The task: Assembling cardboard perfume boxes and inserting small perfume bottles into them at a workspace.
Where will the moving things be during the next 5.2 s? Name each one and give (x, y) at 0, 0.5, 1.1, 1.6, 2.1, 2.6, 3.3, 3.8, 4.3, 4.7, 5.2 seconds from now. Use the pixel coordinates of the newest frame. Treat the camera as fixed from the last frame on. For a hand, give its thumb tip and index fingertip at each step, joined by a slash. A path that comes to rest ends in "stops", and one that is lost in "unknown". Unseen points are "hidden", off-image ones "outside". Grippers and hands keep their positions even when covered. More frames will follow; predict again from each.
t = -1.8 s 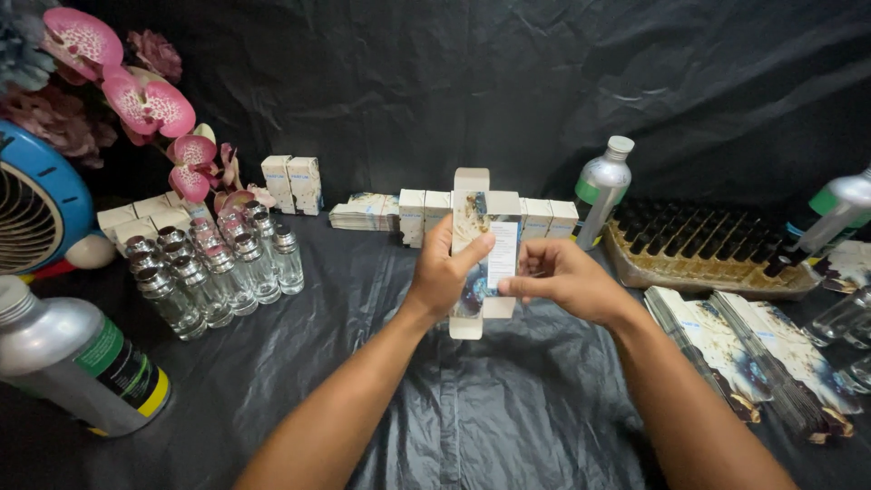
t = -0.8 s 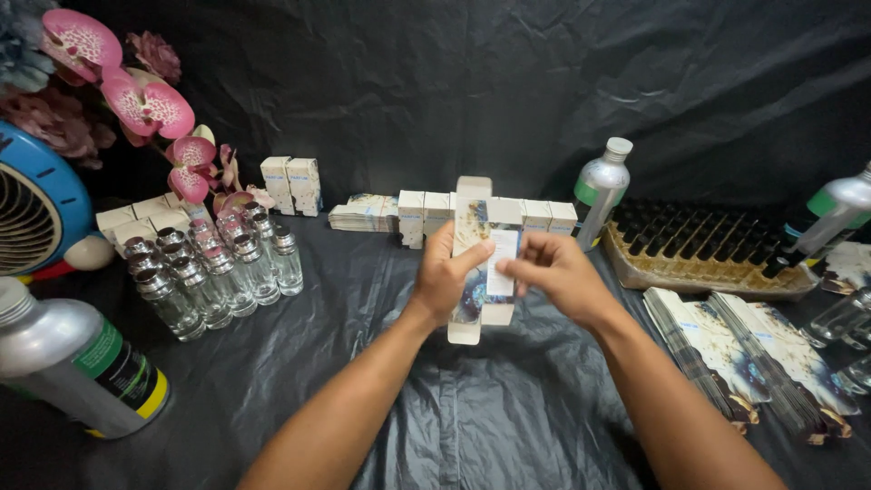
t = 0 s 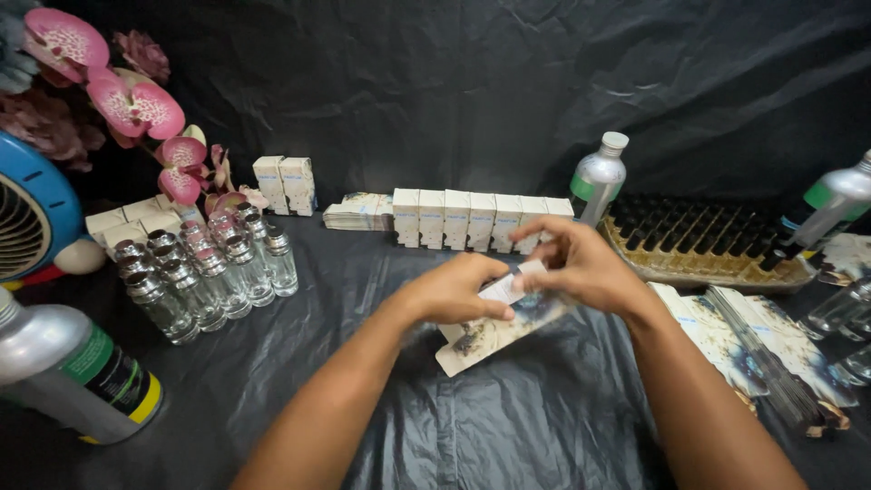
cream and blue printed perfume box: (501, 316) (494, 265) (498, 268) (492, 262) (486, 257) (487, 258) (500, 257) (504, 267) (491, 267) (494, 271) (499, 274)
left hand: (508, 313)/(509, 295) (504, 237)/(501, 235) (499, 240)/(503, 234) (490, 239)/(493, 234) (484, 232)/(487, 228) (484, 233)/(486, 225) (496, 250)/(494, 212) (511, 277)/(493, 232) (496, 275)/(482, 235) (501, 279)/(482, 235) (503, 282)/(480, 228)
right hand: (517, 289)/(512, 238) (518, 243)/(521, 246) (523, 228)/(526, 233) (508, 262)/(513, 264) (496, 286)/(503, 287) (498, 274)/(506, 275) (513, 250)/(509, 245) (541, 186)/(528, 197) (494, 183)/(491, 196) (490, 206)/(491, 206) (497, 213)/(497, 206)

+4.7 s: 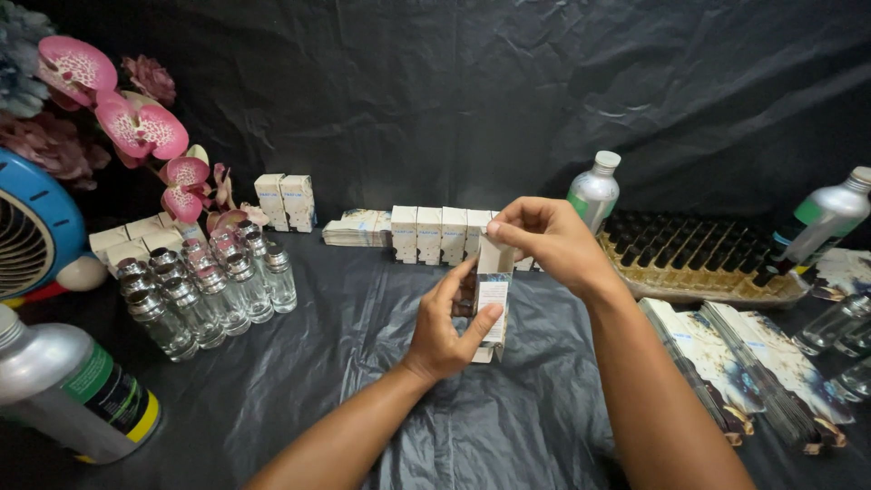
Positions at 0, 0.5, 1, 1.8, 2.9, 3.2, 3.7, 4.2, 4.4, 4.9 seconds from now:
left hand: (498, 305)/(480, 260) (500, 309)/(477, 253) (500, 311)/(476, 256) (501, 310)/(476, 256) (501, 310)/(476, 256) (501, 310)/(477, 255) (501, 310)/(477, 257) (496, 307)/(472, 252) (493, 301)/(467, 246) (499, 302)/(492, 259)
right hand: (487, 232)/(488, 231) (494, 238)/(495, 231) (491, 236)/(494, 231) (505, 239)/(495, 234) (495, 236)/(491, 232) (501, 237)/(492, 233) (502, 239)/(494, 234) (505, 221)/(499, 218) (509, 240)/(497, 231) (498, 254)/(495, 232)

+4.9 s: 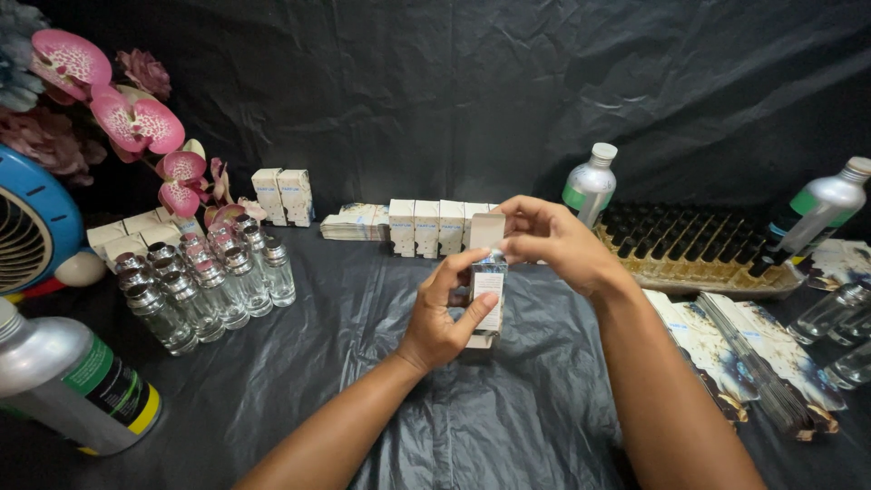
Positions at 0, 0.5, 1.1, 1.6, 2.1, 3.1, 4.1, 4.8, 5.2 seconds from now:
cream and blue printed perfume box: (486, 293) (482, 293) (481, 296) (467, 265) (501, 268) (630, 309) (541, 294) (465, 307) (465, 307)
small perfume bottle with black cap: hidden hidden hidden hidden hidden hidden (602, 217) (465, 281) hidden
left hand: (494, 296)/(487, 252) (485, 290)/(462, 250) (487, 288)/(472, 240) (462, 253)/(437, 235) (500, 309)/(490, 251) (635, 322)/(626, 288) (545, 311)/(532, 280) (470, 316)/(460, 282) (472, 320)/(462, 283)
right hand: (493, 247)/(489, 226) (482, 248)/(480, 239) (480, 254)/(487, 247) (490, 292)/(481, 237) (506, 278)/(509, 193) (758, 269)/(764, 259) (623, 195)/(620, 180) (462, 276)/(466, 270) (467, 284)/(464, 282)

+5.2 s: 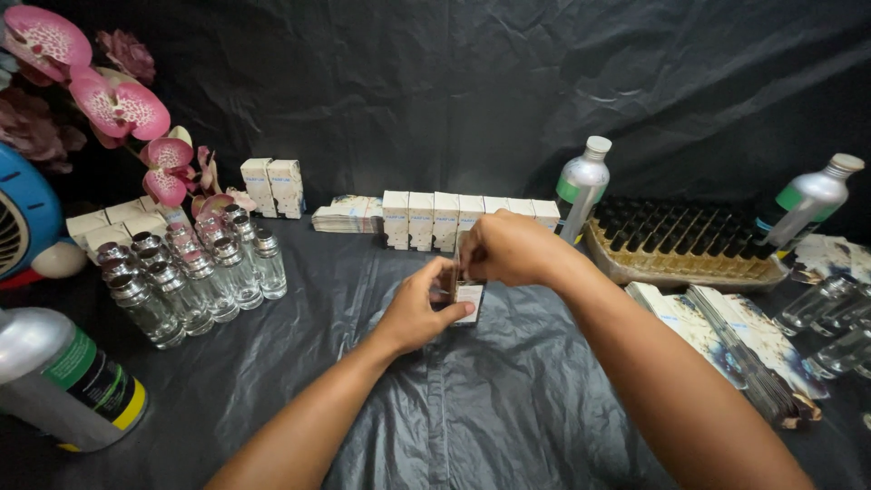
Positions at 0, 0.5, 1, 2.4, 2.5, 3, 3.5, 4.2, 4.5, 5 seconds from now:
left hand: (474, 309)/(464, 273) (472, 303)/(454, 256) (475, 305)/(477, 261) (476, 307)/(482, 271) stops
right hand: (469, 273)/(466, 271) (482, 251)/(475, 237) (476, 268)/(488, 231) (472, 241)/(466, 238) (475, 242)/(468, 237) (472, 242)/(464, 237) (465, 242)/(462, 237) (473, 242)/(465, 238) (465, 244)/(462, 241) (472, 241)/(466, 239)

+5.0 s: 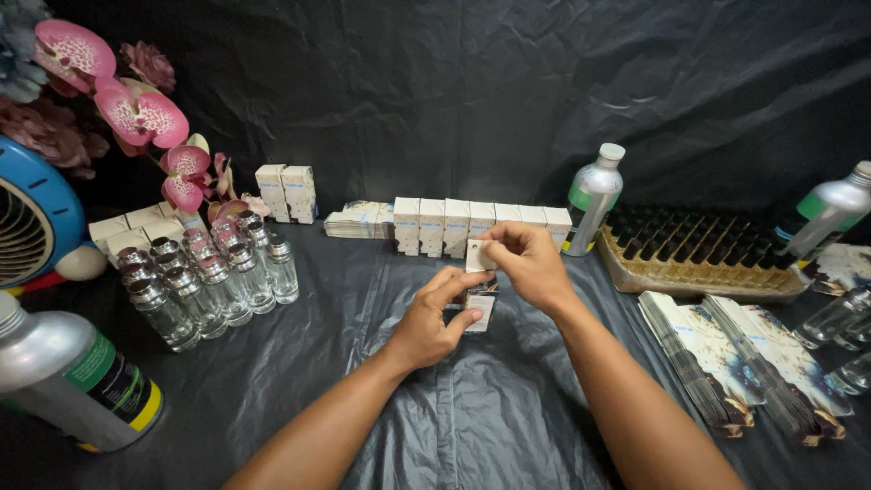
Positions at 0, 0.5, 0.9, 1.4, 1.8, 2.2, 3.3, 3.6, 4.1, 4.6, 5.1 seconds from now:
cream and blue printed perfume box: (479, 301) (479, 300) (479, 300) (479, 300) (479, 301) (478, 300) (470, 293) (442, 266) (372, 222) (383, 223) (382, 222)
left hand: (483, 310)/(493, 275) (483, 310)/(493, 276) (481, 311)/(491, 276) (481, 310)/(491, 277) (483, 309)/(487, 273) (482, 311)/(467, 275) (491, 323)/(456, 268) (455, 276)/(435, 240) (381, 228)/(370, 195) (387, 231)/(386, 202) (390, 232)/(386, 203)
right hand: (481, 243)/(476, 242) (483, 243)/(474, 240) (483, 245)/(477, 243) (489, 245)/(478, 240) (483, 266)/(481, 245) (478, 284)/(478, 275) (476, 301)/(475, 270) (493, 248)/(495, 241) (508, 261)/(504, 212) (468, 269)/(481, 201) (468, 280)/(482, 205)

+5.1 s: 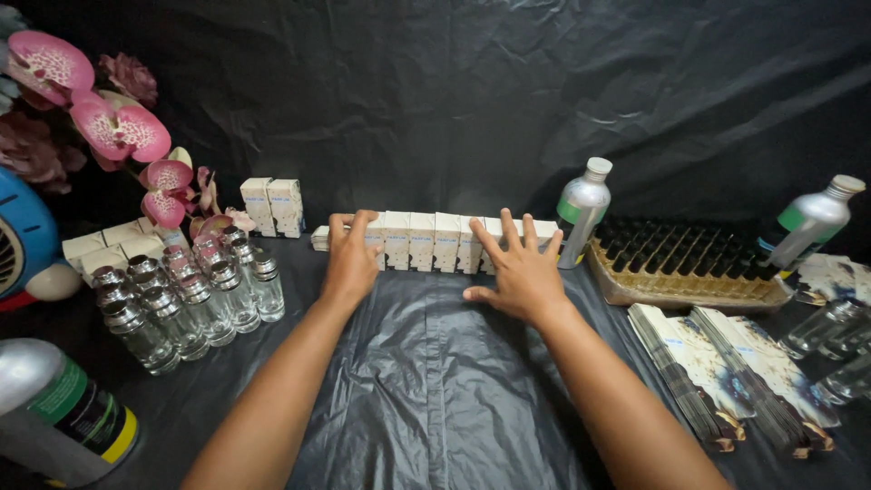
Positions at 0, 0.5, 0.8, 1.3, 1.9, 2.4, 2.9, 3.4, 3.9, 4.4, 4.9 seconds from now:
flat printed perfume carton: (693, 361) (693, 361) (693, 361) (693, 361) (698, 363) (703, 364) (715, 355) (696, 305) (587, 291) (544, 310) (520, 308)
left hand: (379, 248)/(375, 219) (409, 249)/(387, 211) (458, 277)/(444, 223) (453, 280)/(447, 224) (560, 293)/(557, 266) (663, 355)/(661, 349) (670, 360)/(670, 354) (710, 312)/(651, 282) (599, 322)/(583, 250) (550, 327)/(565, 262) (544, 337)/(538, 248)
right hand: (460, 299)/(473, 222) (461, 299)/(471, 222) (461, 300)/(470, 223) (464, 296)/(470, 218) (598, 274)/(602, 265) (684, 366)/(701, 351) (702, 369)/(720, 337) (684, 288)/(680, 255) (584, 293)/(578, 252) (553, 299)/(560, 258) (529, 299)/(536, 268)

